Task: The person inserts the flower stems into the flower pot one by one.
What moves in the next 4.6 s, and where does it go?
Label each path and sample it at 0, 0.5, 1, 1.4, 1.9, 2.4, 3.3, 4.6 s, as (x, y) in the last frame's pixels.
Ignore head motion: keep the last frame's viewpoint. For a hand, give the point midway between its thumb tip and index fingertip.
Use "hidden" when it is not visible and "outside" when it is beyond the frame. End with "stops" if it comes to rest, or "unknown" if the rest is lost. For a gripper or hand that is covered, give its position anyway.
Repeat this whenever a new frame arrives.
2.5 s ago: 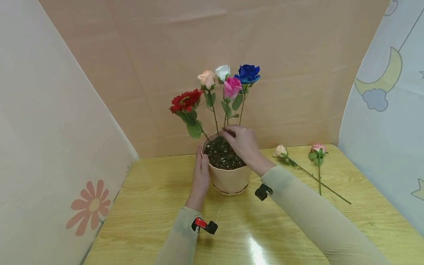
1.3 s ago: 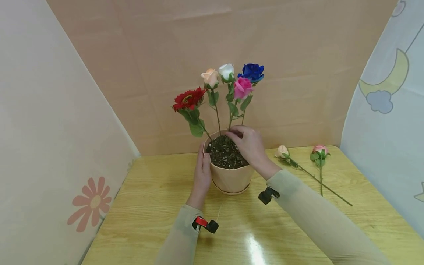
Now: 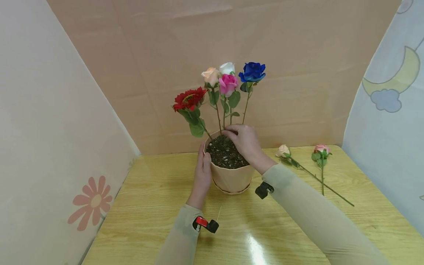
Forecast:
right hand: (225, 131) (229, 130) (252, 131) (277, 135) (310, 149) (323, 164) (322, 176) (321, 180)

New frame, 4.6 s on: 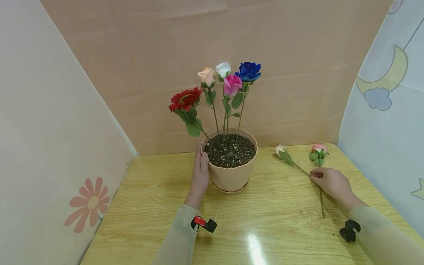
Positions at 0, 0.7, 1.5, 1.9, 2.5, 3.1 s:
peach rose: (301, 169) (299, 153) (296, 131) (284, 114) (256, 99) (243, 104)
right hand: (317, 178) (312, 159) (297, 145) (281, 132) (260, 117) (245, 120)

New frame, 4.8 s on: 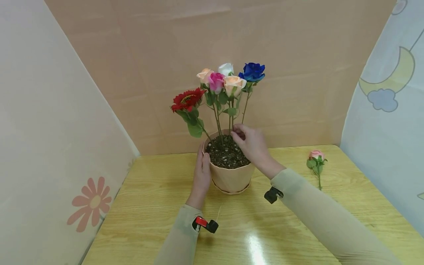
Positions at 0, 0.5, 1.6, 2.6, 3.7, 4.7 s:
right hand: (235, 132) (235, 132) (258, 133) (304, 143) (330, 166) (326, 181)

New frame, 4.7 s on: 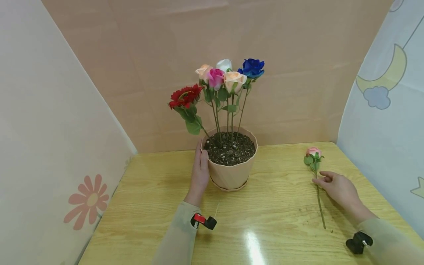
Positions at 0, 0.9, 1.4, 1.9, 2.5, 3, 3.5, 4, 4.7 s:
light pink rose: (317, 181) (319, 183) (318, 180) (310, 165) (297, 150) (287, 136) (282, 114) (277, 92) (257, 95)
right hand: (323, 177) (325, 181) (323, 179) (313, 164) (300, 149) (291, 138) (286, 124) (278, 106) (259, 107)

